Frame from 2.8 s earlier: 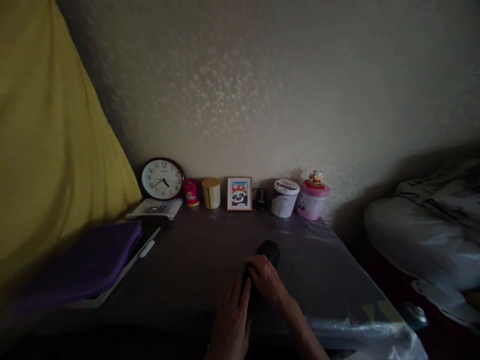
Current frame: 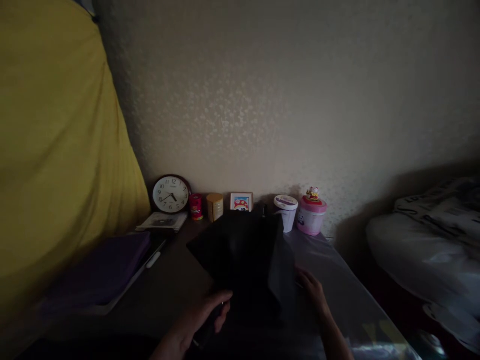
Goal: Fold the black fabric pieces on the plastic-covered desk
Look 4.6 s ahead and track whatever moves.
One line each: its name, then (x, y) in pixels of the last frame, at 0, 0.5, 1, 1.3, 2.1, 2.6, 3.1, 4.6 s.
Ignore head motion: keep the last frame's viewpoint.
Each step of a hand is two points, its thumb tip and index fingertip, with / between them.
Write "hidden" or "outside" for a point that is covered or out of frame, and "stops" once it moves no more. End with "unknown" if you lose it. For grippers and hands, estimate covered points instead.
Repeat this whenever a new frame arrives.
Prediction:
black folding umbrella: (246, 265) (257, 271) (255, 280) (261, 284) (269, 290) stops
left hand: (232, 289)/(226, 313) (233, 301)/(224, 324) (250, 315)/(249, 308) (252, 317)/(243, 296) (249, 325)/(250, 296) (239, 324)/(246, 293) (249, 334)/(247, 301) (251, 346)/(255, 299)

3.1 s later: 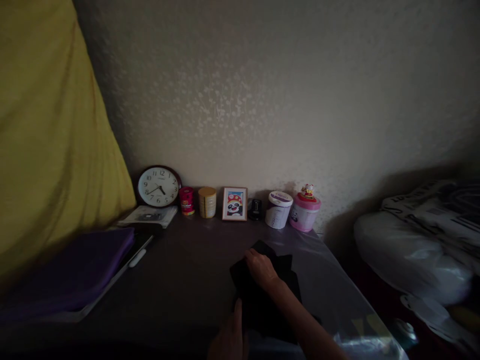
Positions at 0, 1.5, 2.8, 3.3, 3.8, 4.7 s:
left hand: (241, 334)/(240, 299) (243, 346)/(248, 297) (248, 332)/(241, 297) (246, 335)/(241, 300) (262, 328)/(263, 295) (243, 321)/(252, 293)

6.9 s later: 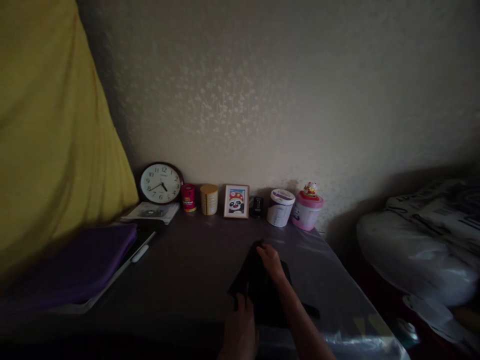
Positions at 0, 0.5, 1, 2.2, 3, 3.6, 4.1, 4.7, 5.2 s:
left hand: (247, 329)/(250, 295) (252, 311)/(250, 295) (257, 316)/(258, 289) (255, 324)/(254, 287) (247, 332)/(251, 283) (246, 329)/(250, 282) (245, 330)/(250, 285) (246, 328)/(249, 290) (260, 308)/(260, 288)
right hand: (258, 248)/(258, 246) (250, 255)/(249, 252) (252, 279)/(244, 277) (272, 246)/(269, 242) (287, 260)/(283, 268) (290, 261)/(286, 266) (267, 244)/(265, 249) (257, 245)/(257, 244) (253, 253)/(249, 248)

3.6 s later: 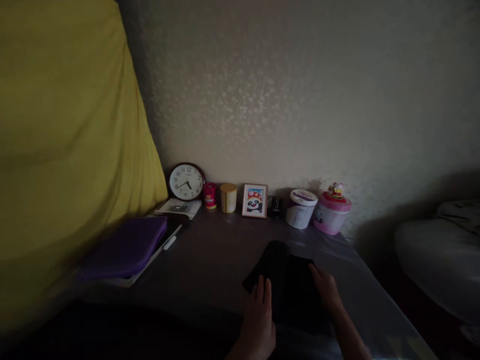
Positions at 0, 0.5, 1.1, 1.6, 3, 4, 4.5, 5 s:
black folding umbrella: (282, 284) (278, 282) (275, 284) (277, 284) (275, 279) (294, 279) (291, 291) (280, 281)
left hand: (264, 327)/(268, 282) (262, 327)/(267, 284) (264, 325)/(266, 289) (278, 307)/(278, 289) (258, 323)/(268, 282) (269, 305)/(264, 262) (260, 311)/(250, 267) (259, 311)/(256, 273)
right hand: (311, 266)/(306, 270) (286, 245)/(284, 251) (275, 246)/(275, 245) (271, 253)/(267, 248) (289, 258)/(284, 252) unknown

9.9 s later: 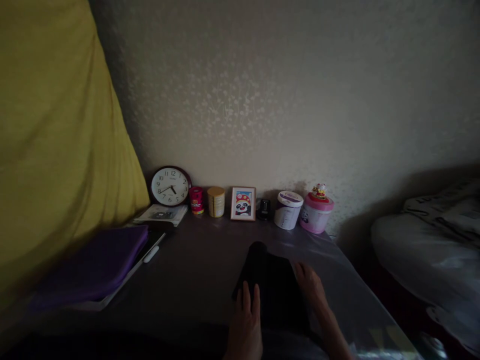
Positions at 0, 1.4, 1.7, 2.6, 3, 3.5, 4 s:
right hand: (296, 266)/(291, 265) (253, 252)/(252, 252) (250, 254)/(249, 253) (250, 276)/(243, 278) (253, 248)/(248, 248) (256, 253)/(251, 251) (294, 267)/(291, 270)

